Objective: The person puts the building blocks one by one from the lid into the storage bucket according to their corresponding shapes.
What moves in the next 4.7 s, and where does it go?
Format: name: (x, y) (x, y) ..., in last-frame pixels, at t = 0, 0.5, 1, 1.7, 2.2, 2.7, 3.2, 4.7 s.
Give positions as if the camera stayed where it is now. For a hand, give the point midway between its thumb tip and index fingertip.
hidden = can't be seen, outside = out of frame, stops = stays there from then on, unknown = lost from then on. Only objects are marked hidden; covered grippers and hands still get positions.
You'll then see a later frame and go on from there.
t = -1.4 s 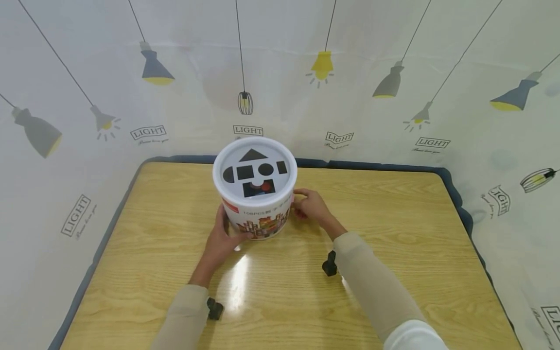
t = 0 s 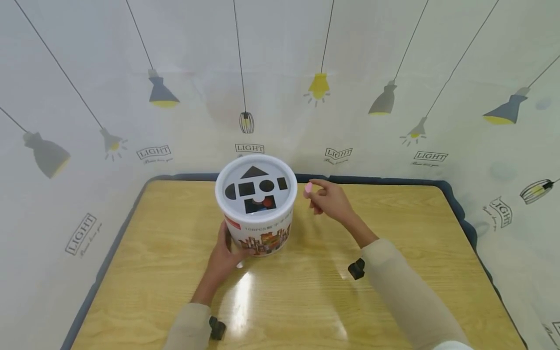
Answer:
pink semicircular block: (308, 189) (307, 178) (302, 172) (297, 166) (282, 169) (273, 169) (263, 172) (241, 182)
right hand: (306, 187) (306, 178) (300, 171) (296, 164) (281, 170) (272, 170) (263, 171) (241, 181)

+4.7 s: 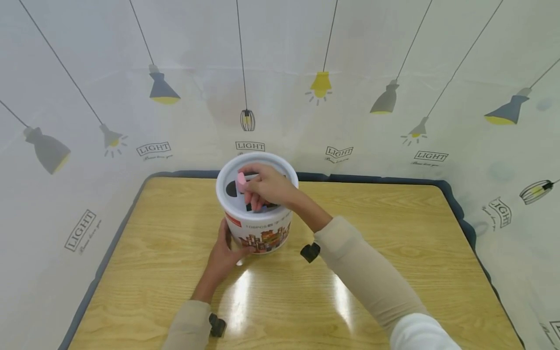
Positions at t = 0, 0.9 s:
pink semicircular block: (242, 180) (230, 183)

